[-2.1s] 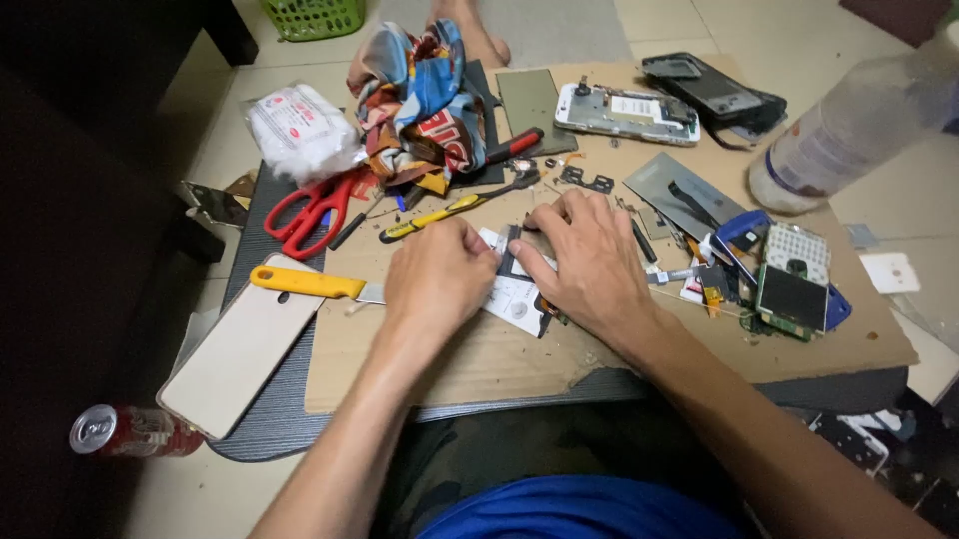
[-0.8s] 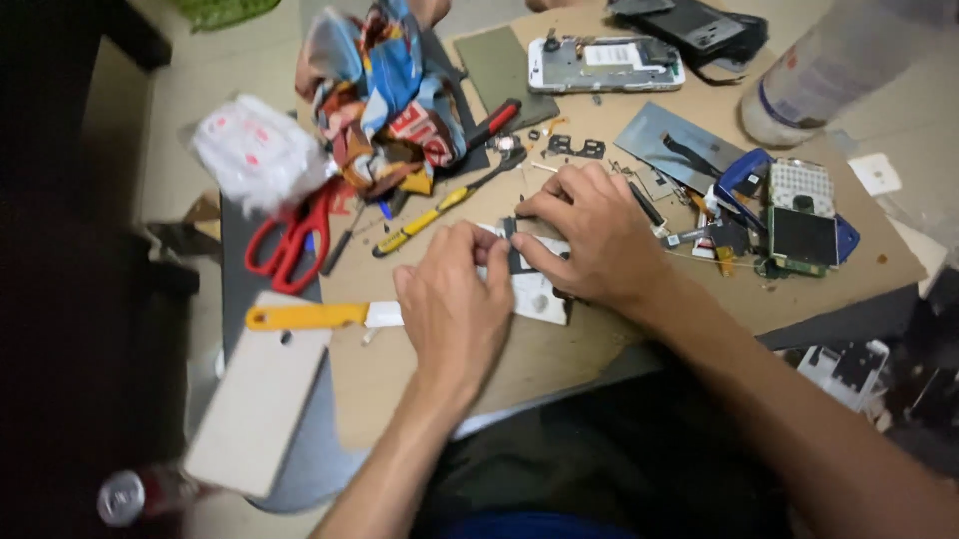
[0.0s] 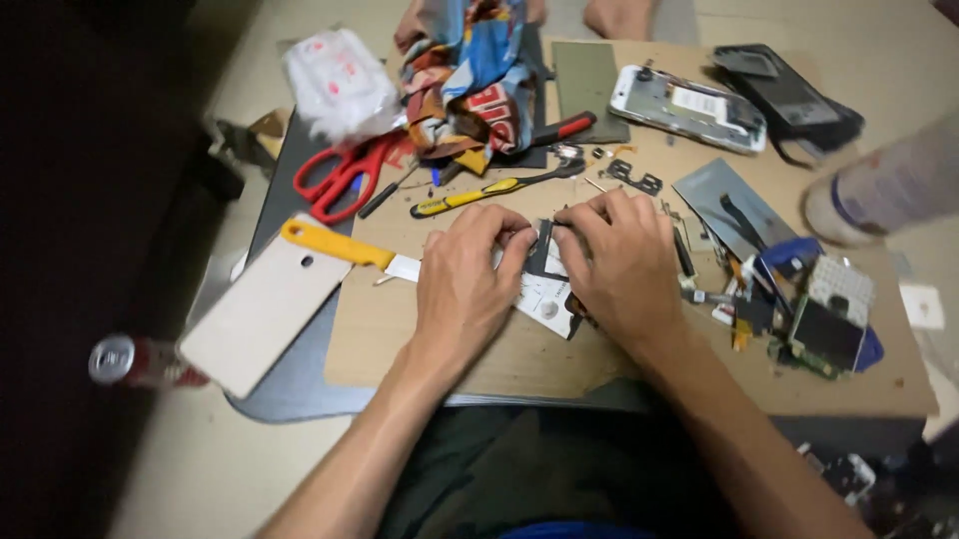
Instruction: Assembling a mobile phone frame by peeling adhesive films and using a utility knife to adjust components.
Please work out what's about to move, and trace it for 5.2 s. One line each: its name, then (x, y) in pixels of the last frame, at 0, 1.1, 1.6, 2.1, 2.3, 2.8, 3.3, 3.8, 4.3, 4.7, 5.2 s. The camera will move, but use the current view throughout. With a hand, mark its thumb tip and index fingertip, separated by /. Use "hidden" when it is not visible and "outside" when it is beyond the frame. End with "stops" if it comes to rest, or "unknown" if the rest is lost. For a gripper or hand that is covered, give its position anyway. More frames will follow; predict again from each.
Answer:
left hand: (530, 233)/(528, 233) (534, 263)/(528, 266) (539, 243)/(537, 249) (538, 258)/(534, 263) (532, 235)/(530, 240) (533, 250)/(530, 258) (537, 230)/(533, 233) (534, 266)/(529, 266) (527, 236)/(527, 239) (495, 233)/(495, 218) (522, 249)/(532, 246)

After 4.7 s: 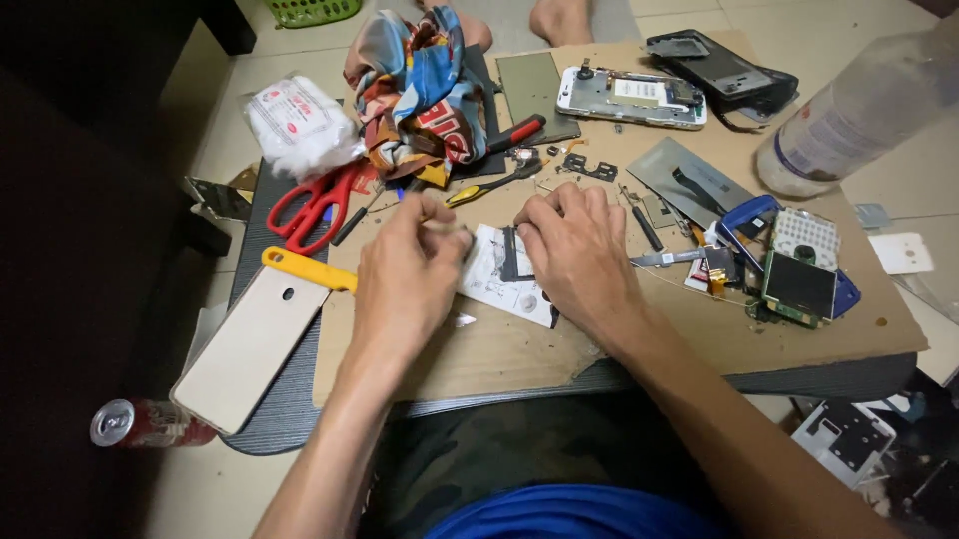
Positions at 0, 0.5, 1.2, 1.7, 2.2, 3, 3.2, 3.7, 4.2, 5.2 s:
left hand: (456, 240)/(454, 227) (484, 250)/(495, 246) (486, 269)/(485, 233) (484, 248)/(494, 258) (489, 254)/(484, 264) (490, 257)/(482, 274) (489, 246)/(482, 261) (483, 258)/(479, 269) (490, 230)/(484, 244) (480, 232)/(499, 229)

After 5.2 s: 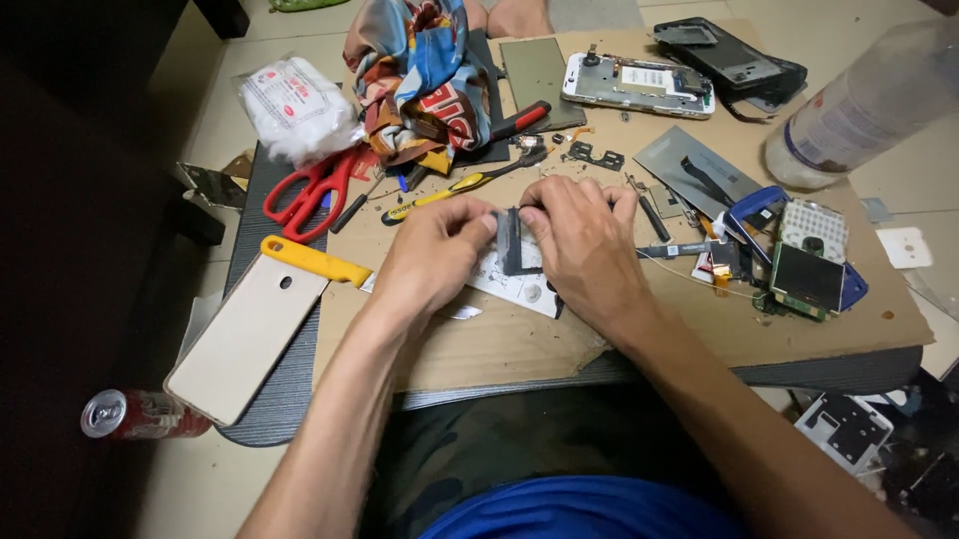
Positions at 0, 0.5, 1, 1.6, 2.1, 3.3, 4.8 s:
left hand: (482, 224)/(500, 221) (480, 234)/(497, 245) (493, 228)/(495, 227) (505, 258)/(502, 269) (504, 238)/(500, 249) (477, 246)/(481, 245) (481, 250)/(494, 250)
right hand: (519, 204)/(520, 205) (517, 209)/(521, 207) (521, 204)/(526, 209) (523, 209)/(529, 213) (521, 211)/(532, 218) (517, 201)/(529, 196) (528, 252)/(532, 221)

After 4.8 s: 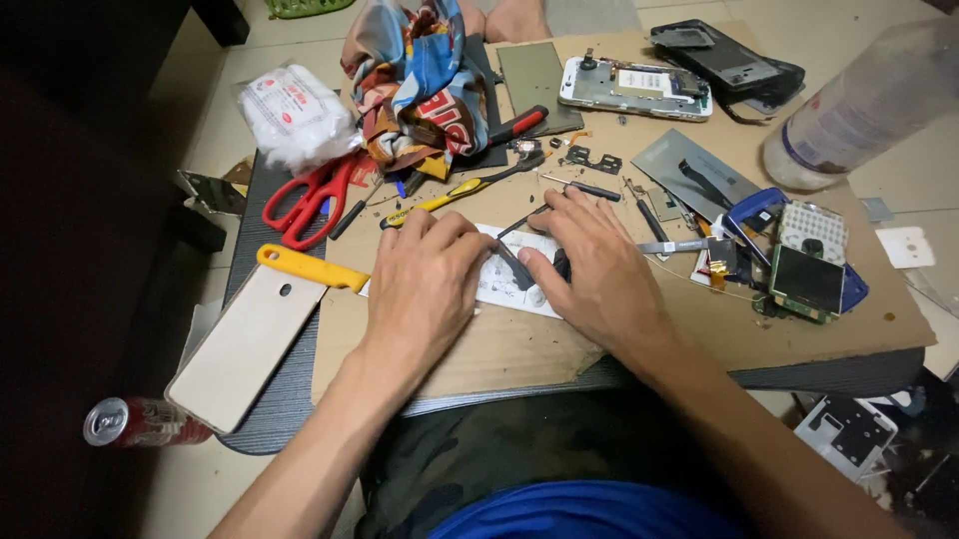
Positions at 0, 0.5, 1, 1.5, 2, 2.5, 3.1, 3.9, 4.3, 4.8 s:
left hand: (478, 251)/(491, 250) (478, 248)/(494, 253) (484, 245)/(498, 252) (489, 250)/(501, 251) (486, 260)/(515, 261) (491, 269)/(520, 266) (484, 243)/(499, 247) (477, 243)/(502, 243) (497, 253)/(515, 261) (485, 244)/(504, 258)

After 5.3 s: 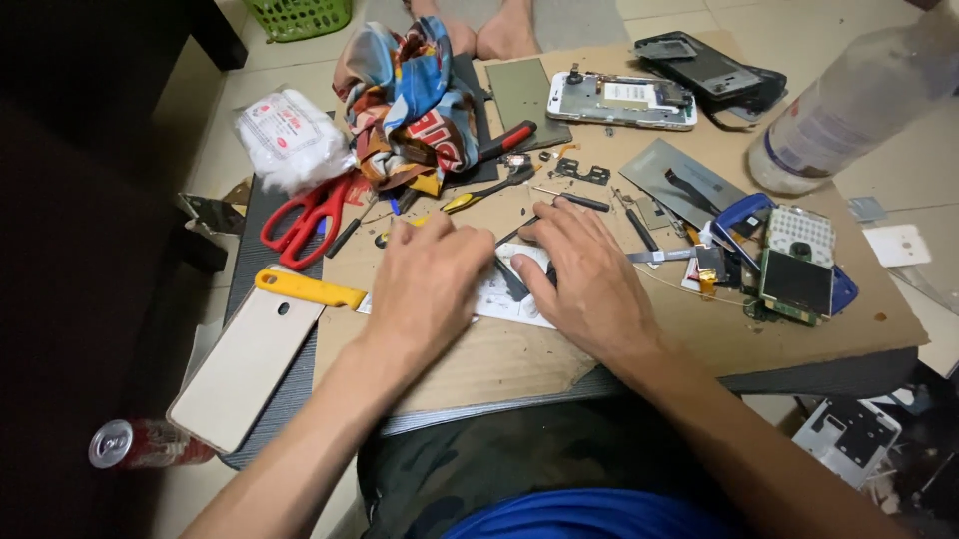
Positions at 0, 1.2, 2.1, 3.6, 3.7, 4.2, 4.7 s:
left hand: (472, 259)/(487, 263) (488, 285)/(506, 288) (472, 252)/(483, 259) (491, 283)/(511, 285) (473, 252)/(490, 253) (479, 245)/(489, 255) (478, 246)/(480, 254)

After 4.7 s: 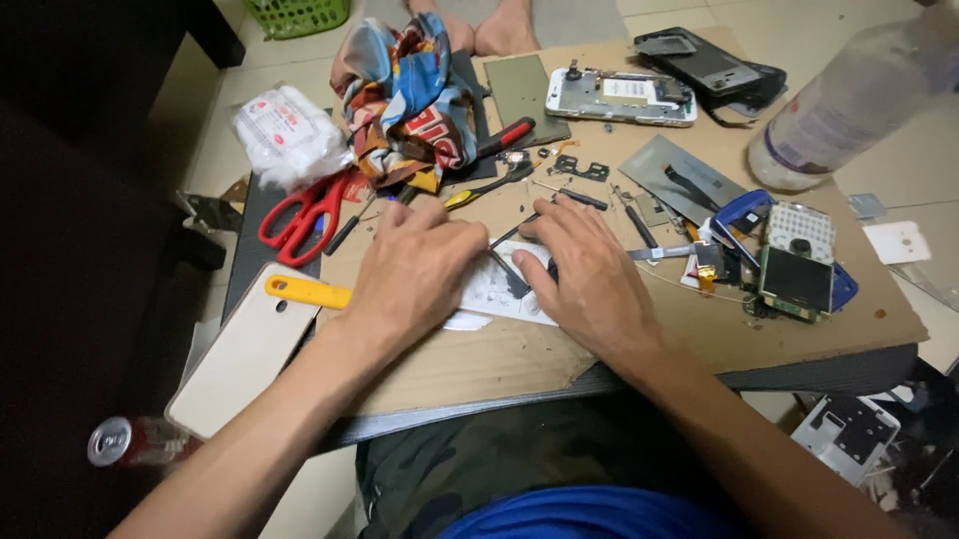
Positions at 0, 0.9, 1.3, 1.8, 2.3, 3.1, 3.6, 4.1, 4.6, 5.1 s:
left hand: (478, 245)/(480, 253) (475, 244)/(479, 250) (475, 266)/(488, 283) (463, 267)/(476, 260) (469, 265)/(488, 264) (463, 252)/(471, 255) (476, 267)/(488, 269) (477, 266)/(493, 268) (477, 270)/(495, 270) (489, 272)/(501, 275)

